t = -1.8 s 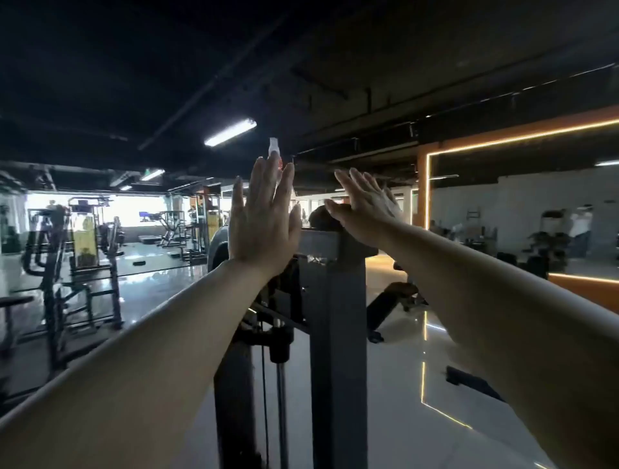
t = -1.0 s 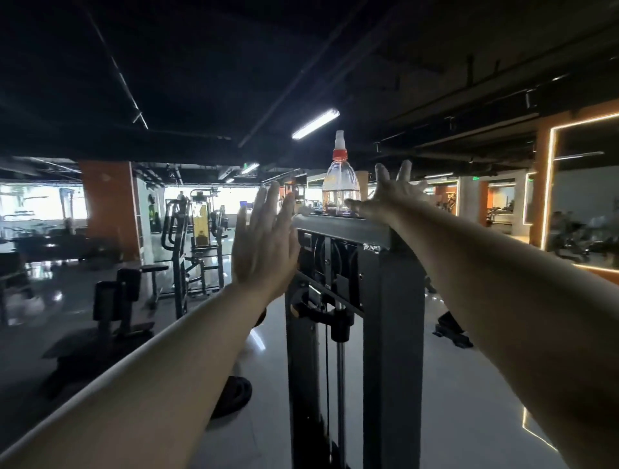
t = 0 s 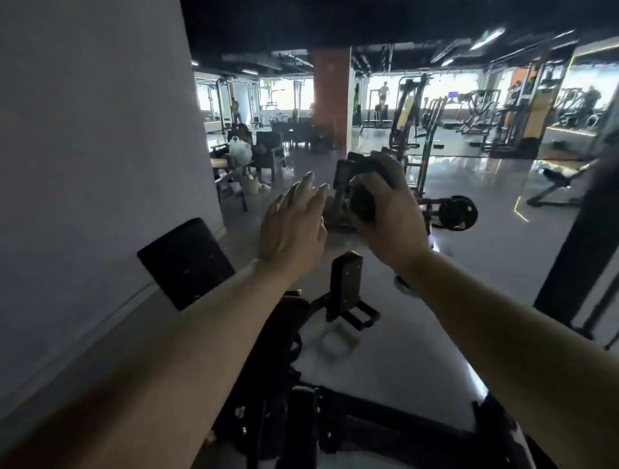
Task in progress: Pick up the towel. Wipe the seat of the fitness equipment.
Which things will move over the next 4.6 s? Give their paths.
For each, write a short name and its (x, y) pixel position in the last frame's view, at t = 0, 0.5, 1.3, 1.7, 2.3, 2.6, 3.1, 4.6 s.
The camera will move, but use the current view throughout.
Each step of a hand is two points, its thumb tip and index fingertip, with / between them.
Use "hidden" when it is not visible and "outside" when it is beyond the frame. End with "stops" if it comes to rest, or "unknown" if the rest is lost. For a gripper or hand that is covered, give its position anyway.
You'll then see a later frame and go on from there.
dark brown towel: (368, 189) (226, 301) (193, 267) (205, 279) (257, 292) (285, 295) (297, 304) (292, 299)
left hand: (317, 219)/(320, 184) (220, 322)/(220, 288) (181, 281)/(186, 267) (187, 291)/(196, 276) (250, 296)/(258, 290) (268, 300)/(271, 296) (269, 305)/(272, 302) (267, 306)/(270, 300)
right hand: (352, 213)/(355, 184) (207, 289)/(211, 284) (190, 262)/(197, 255) (209, 273)/(212, 279) (256, 293)/(258, 291) (282, 293)/(291, 291) (276, 307)/(290, 303) (284, 299)/(290, 296)

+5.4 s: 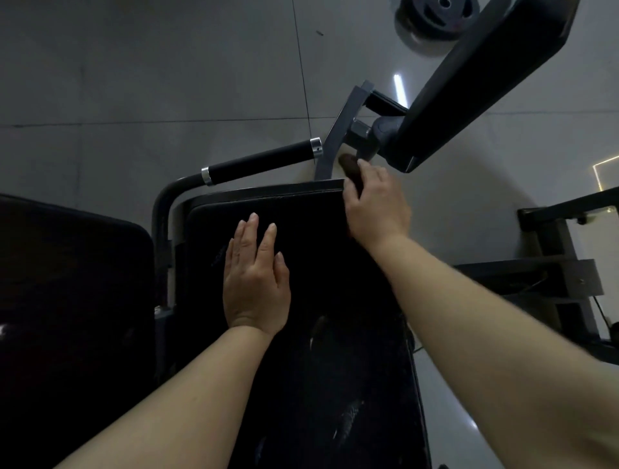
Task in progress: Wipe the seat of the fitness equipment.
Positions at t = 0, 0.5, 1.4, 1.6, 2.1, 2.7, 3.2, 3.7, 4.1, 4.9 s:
dark brown towel: (359, 178) (340, 295) (330, 253) (332, 206) (367, 205) (389, 311) (349, 334) (346, 357) (352, 257) (303, 204)
left hand: (274, 251)/(267, 224) (265, 302)/(266, 273) (265, 303)/(263, 276) (260, 301)/(263, 274) (263, 301)/(263, 273) (275, 301)/(265, 265) (262, 298)/(262, 268) (266, 331)/(266, 294) (267, 340)/(265, 303) (267, 342)/(267, 303)
right hand: (346, 179)/(360, 156) (327, 323)/(330, 286) (314, 280)/(307, 243) (304, 229)/(304, 189) (350, 225)/(353, 187) (364, 326)/(383, 282) (330, 376)/(319, 332) (335, 396)/(318, 358) (339, 282)/(338, 243) (274, 212)/(271, 176)

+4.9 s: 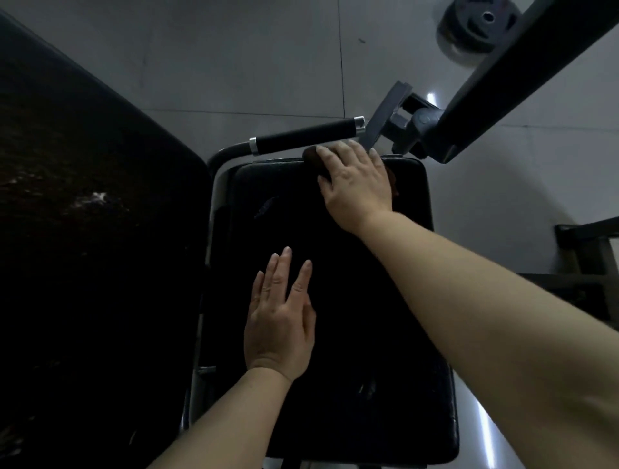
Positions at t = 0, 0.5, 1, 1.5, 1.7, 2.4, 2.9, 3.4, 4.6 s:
dark brown towel: (346, 169) (340, 163) (362, 175) (368, 212) (398, 165) (411, 181) (359, 215) (373, 341) (398, 362)
left hand: (302, 293)/(304, 259) (301, 294)/(305, 260) (302, 291)/(304, 260) (300, 291)/(301, 260) (301, 291)/(302, 260) (300, 290)/(300, 260) (301, 290)/(295, 260) (301, 315)/(298, 285) (325, 358)/(317, 331)
right hand: (318, 174)/(318, 142) (315, 171)/(318, 138) (341, 195)/(340, 160) (365, 242)/(349, 211) (385, 177)/(388, 147) (383, 202)/(388, 166) (348, 245)/(343, 210) (354, 378)/(342, 338) (374, 409)/(375, 361)

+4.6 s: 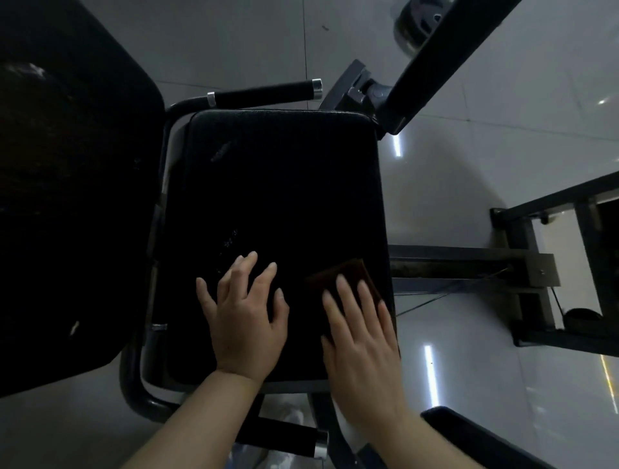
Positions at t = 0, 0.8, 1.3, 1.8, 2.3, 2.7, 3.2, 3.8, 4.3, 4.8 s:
dark brown towel: (346, 290) (374, 237) (390, 301) (384, 343) (359, 334) (370, 202) (366, 207) (376, 289) (373, 198) (354, 226)
left hand: (280, 289)/(273, 269) (278, 291)/(271, 266) (295, 328)/(298, 302) (266, 331)/(269, 313) (304, 325)/(317, 307) (310, 324)/(316, 308) (307, 320)/(311, 301) (311, 318)/(311, 296) (298, 309)/(299, 278) (289, 305)/(289, 275)
right hand: (324, 332)/(326, 291) (354, 256)/(367, 218) (365, 312)/(393, 272) (349, 375)/(375, 330) (338, 374)/(345, 332) (351, 215)/(367, 181) (347, 224)/(357, 188) (351, 315)/(354, 287) (353, 212)/(372, 176) (335, 253)/(341, 219)

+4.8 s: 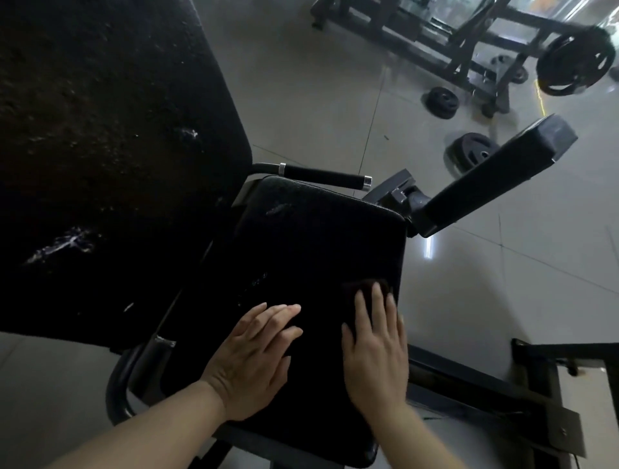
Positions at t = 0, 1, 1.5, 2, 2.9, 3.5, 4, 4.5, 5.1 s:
dark brown towel: (368, 304) (385, 229) (335, 325) (324, 283) (324, 262) (314, 187) (298, 199) (297, 181) (290, 180)
left hand: (288, 357)/(297, 329) (291, 347)/(294, 329) (290, 337)/(294, 321) (287, 305)/(305, 284) (349, 309)/(327, 301) (334, 194)/(317, 170) (303, 223)/(298, 205) (309, 198)/(303, 181) (303, 188)/(300, 167)
right hand: (344, 321)/(357, 294) (351, 235)/(358, 207) (306, 369)/(304, 329) (301, 288)/(312, 263) (371, 297)/(387, 271) (332, 267)/(340, 260) (353, 230)/(380, 208) (352, 232)/(378, 208) (350, 235)/(355, 215)

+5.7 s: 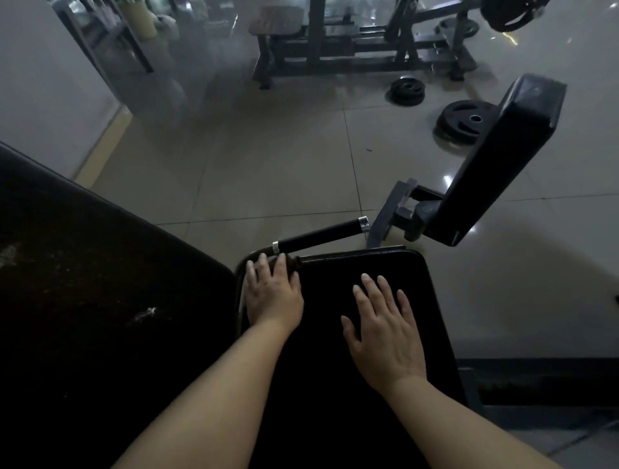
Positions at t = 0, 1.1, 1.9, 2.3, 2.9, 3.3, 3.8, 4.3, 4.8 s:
dark brown towel: (276, 269) (260, 316) (295, 387) (276, 328) (271, 352) (261, 374) (256, 435) outside outside
left hand: (292, 272)/(278, 251) (275, 335)/(260, 309) (326, 445)/(323, 398) (300, 347)/(290, 313) (297, 368)/(285, 332) (282, 386)/(271, 347) outside/(283, 422) outside outside
right hand: (343, 316)/(355, 290) (328, 352)/(343, 316) (330, 365)/(340, 321) (333, 387)/(340, 331) (337, 385)/(339, 364) (351, 433)/(353, 401) (333, 434)/(346, 399) (332, 430)/(348, 387) (330, 432)/(346, 387)

